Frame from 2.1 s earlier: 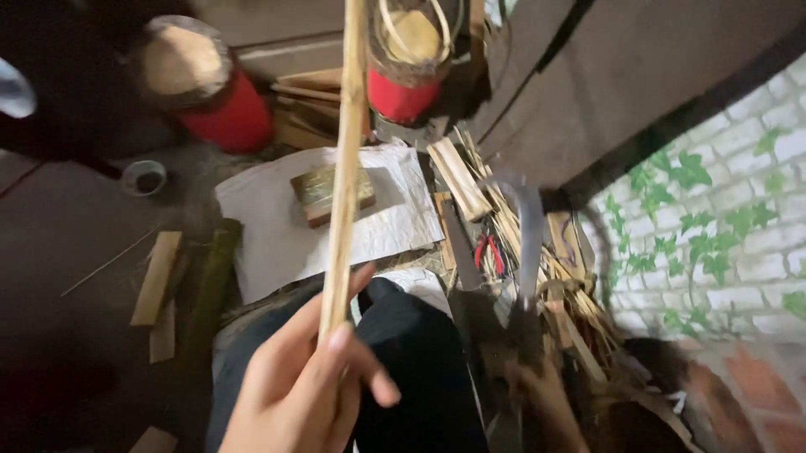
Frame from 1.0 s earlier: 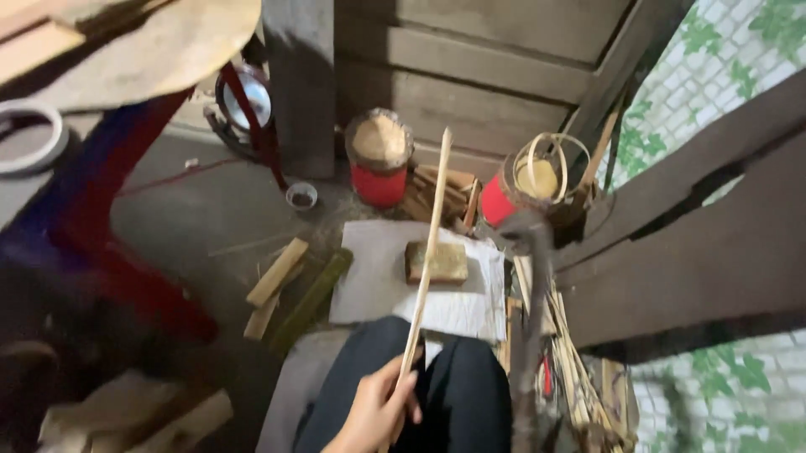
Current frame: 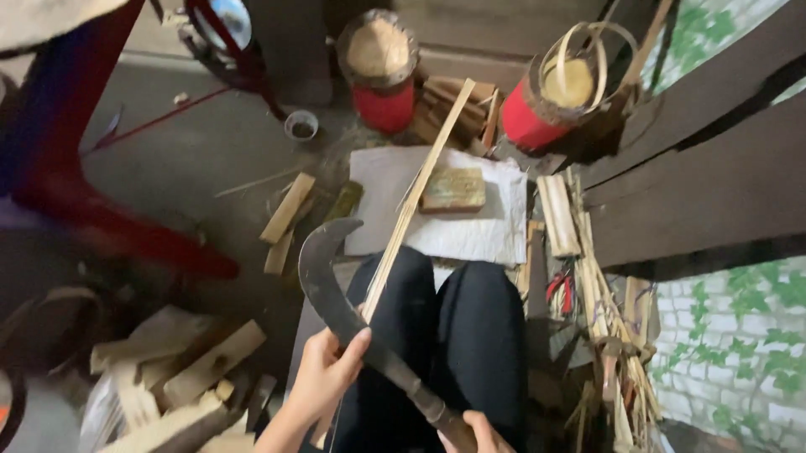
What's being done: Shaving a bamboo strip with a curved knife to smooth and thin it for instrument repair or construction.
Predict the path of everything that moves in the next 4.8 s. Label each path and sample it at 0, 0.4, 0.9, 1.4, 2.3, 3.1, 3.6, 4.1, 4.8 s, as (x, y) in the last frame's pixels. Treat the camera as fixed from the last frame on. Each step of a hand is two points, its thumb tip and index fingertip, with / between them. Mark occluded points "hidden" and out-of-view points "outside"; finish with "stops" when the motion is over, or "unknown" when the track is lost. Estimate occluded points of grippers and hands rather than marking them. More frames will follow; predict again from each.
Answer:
long bamboo strip: (403, 224) (386, 243) (393, 224) (452, 248) (410, 270) (489, 228) (434, 255) (490, 268) (482, 245)
curved hooked knife: hidden (345, 362) (357, 333) (461, 296) (442, 316) (425, 356) hidden hidden (532, 328)
left hand: (367, 331)/(370, 315) (349, 360)/(353, 330) (361, 338)/(356, 330) (415, 348)/(416, 317) (386, 361)/(397, 345) (367, 348)/(369, 338) (349, 350)/(354, 336) (349, 366)/(361, 353) (355, 353)/(367, 342)

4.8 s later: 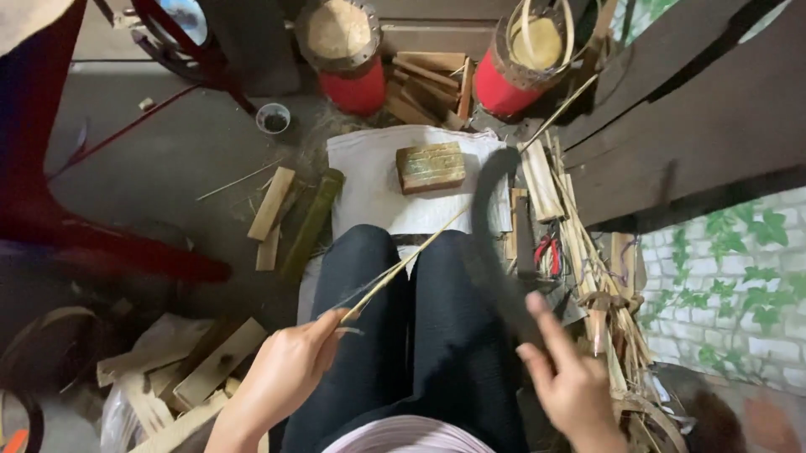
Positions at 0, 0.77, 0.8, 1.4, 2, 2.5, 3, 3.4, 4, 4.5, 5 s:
long bamboo strip: (451, 221) (444, 211) (443, 213) (444, 225) (394, 286) (355, 291) (357, 285) (348, 269) (367, 264) (379, 270) (378, 260)
curved hooked knife: (506, 296) (377, 372) (375, 374) (409, 350) (414, 352) (425, 347) (438, 332) (452, 327) (447, 318) (436, 322) (416, 329)
left hand: (338, 340)/(349, 328) (323, 345)/(318, 347) (320, 348)/(317, 350) (339, 347)/(325, 352) (283, 403)/(312, 388) (269, 333)/(350, 338) (326, 249)/(361, 280) (349, 241)/(344, 217) (371, 218)/(364, 222) (359, 225)/(338, 277) (348, 230)/(332, 281)
right hand: (530, 345)/(543, 303) (421, 417)/(421, 371) (418, 420)/(418, 373) (441, 401)/(443, 357) (434, 394)/(423, 363) (437, 382)/(427, 356) (444, 378)/(435, 346) (456, 362)/(438, 333) (453, 357)/(451, 300) (446, 370)/(441, 311) (432, 374)/(425, 346)

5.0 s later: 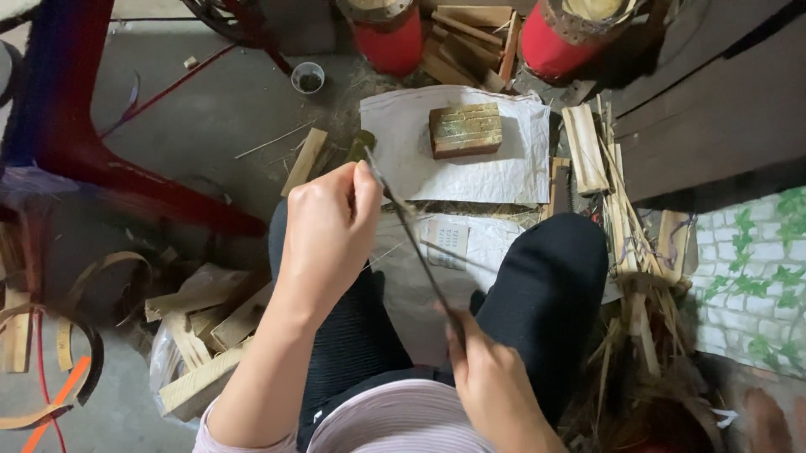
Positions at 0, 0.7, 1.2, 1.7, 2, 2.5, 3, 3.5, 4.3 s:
long bamboo strip: (394, 205) (386, 201) (367, 204) (364, 188) (359, 185) (344, 194) (374, 252) (418, 245) (615, 230)
curved hooked knife: (435, 287) (485, 266) (480, 270) (484, 294) (466, 283) (449, 273) (463, 239) (459, 214) (714, 346)
left hand: (365, 172)/(347, 223) (340, 176)/(326, 224) (309, 189)/(304, 237) (294, 174)/(313, 242) (289, 173)/(313, 237) (271, 171)/(289, 229) (348, 221)/(334, 264) (389, 264)/(374, 268) (528, 310)/(523, 322)
right hand: (447, 331)/(443, 305) (478, 289)/(460, 279) (478, 294)/(460, 286) (492, 339)/(475, 328) (474, 333)/(468, 312) (454, 301)/(462, 289) (432, 270)/(431, 241) (421, 248)/(441, 250) (789, 240)/(777, 299)

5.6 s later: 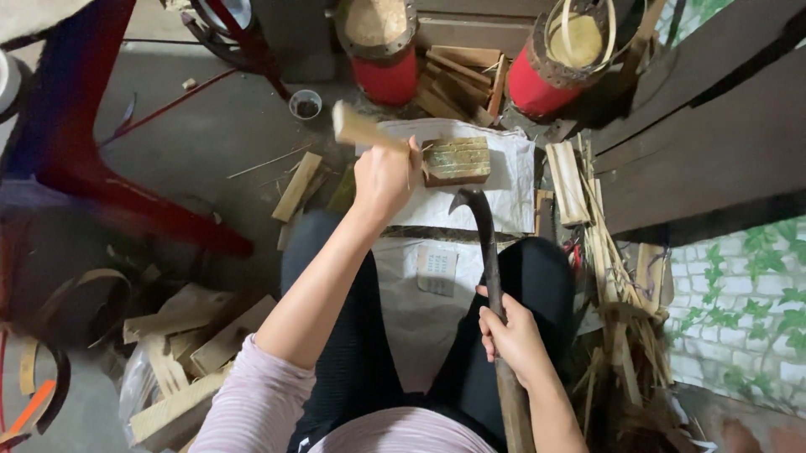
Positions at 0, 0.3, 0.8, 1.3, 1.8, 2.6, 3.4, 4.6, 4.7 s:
long bamboo strip: (388, 142) (423, 96) (417, 45) (288, 75) (172, 182) (138, 263) (151, 279) (173, 275) (183, 276)
curved hooked knife: (494, 287) (491, 257) (493, 189) (457, 191) (417, 260) (412, 260) (369, 287) (462, 261) (489, 265)
left hand: (414, 142)/(403, 169) (433, 104)/(418, 137) (455, 76)/(443, 101) (367, 71)/(363, 121) (269, 160)/(280, 212) (182, 229)/(212, 285) (213, 235)/(238, 276) (145, 251)/(187, 316) (158, 257)/(186, 315)
right hand: (484, 310)/(476, 289) (486, 277)/(474, 258) (485, 218)/(477, 210) (461, 232)/(467, 204) (432, 310)/(434, 274) (435, 305)/(431, 272) (411, 337)/(406, 297) (463, 294)/(453, 271) (478, 298)/(468, 274)

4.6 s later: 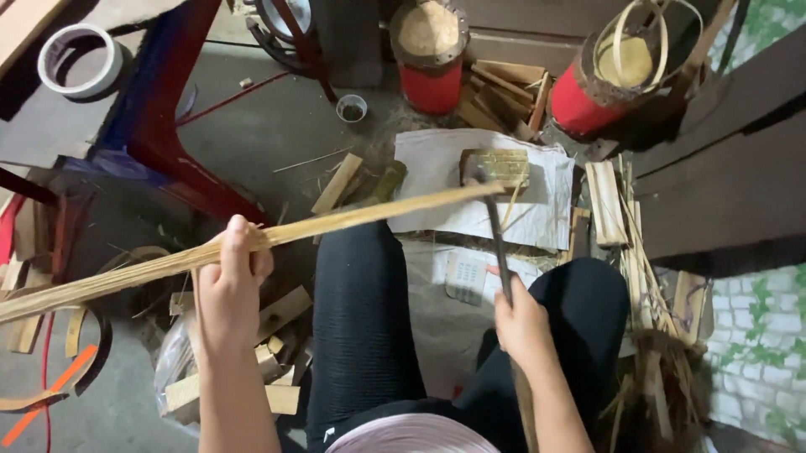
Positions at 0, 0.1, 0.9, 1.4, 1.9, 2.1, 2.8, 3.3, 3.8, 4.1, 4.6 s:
long bamboo strip: (252, 240) (260, 242) (241, 249) (249, 234) (418, 188) (435, 229) (401, 192) (430, 197) (473, 222) (469, 227) (462, 212)
curved hooked knife: (502, 264) (530, 269) (554, 276) (540, 275) (497, 278) (502, 270) (510, 294) (469, 328) (434, 349) (462, 338) (441, 326)
left hand: (232, 215)/(259, 279) (241, 222)/(257, 278) (295, 235)/(272, 292) (300, 228)/(272, 278) (409, 257)/(405, 271) (465, 326)/(456, 313) (395, 291)/(414, 287) (399, 306)/(410, 305) (415, 315)/(433, 325) (412, 309)/(428, 322) (413, 303)/(426, 318)
right hand: (501, 296)/(492, 273) (517, 300)/(508, 277) (528, 307)/(513, 275) (499, 322)/(504, 277) (460, 327)/(465, 288) (466, 323)/(474, 279) (510, 333)/(493, 344) (477, 372)/(462, 345) (447, 393)/(453, 357) (464, 384)/(477, 343) (444, 358)/(474, 307)

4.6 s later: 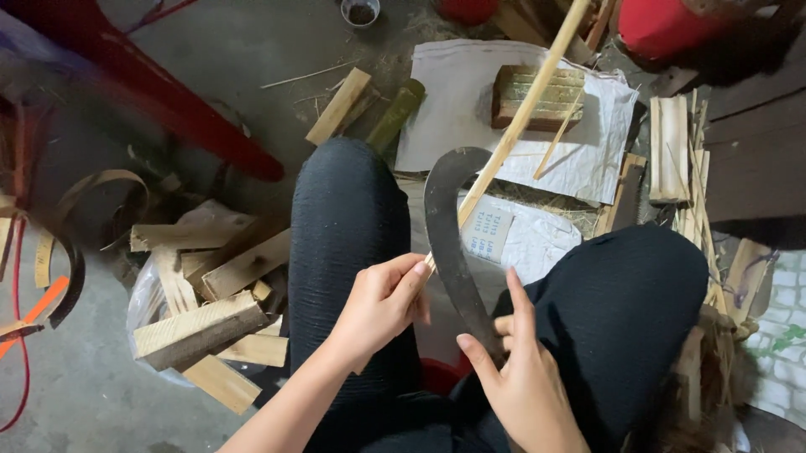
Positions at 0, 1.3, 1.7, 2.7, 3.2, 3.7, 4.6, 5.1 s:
long bamboo strip: (514, 131) (559, 167) (571, 166) (620, 189) (528, 260) (499, 228) (420, 217) (434, 212)
curved hooked knife: (462, 292) (479, 296) (473, 305) (493, 309) (553, 278) (510, 274) (510, 293) (455, 318)
left hand: (429, 262)/(445, 282) (465, 299)/(458, 295) (464, 309)/(452, 293) (451, 321)/(462, 310) (385, 328)/(447, 368) (461, 202)/(479, 200) (351, 193)/(351, 258) (367, 182)/(400, 243)
right hand: (465, 336)/(510, 271) (490, 331)/(481, 269) (480, 339)/(474, 278) (498, 338)/(491, 269) (552, 301)/(542, 246) (510, 284)/(500, 247) (501, 322)/(508, 265) (471, 374)/(477, 310)

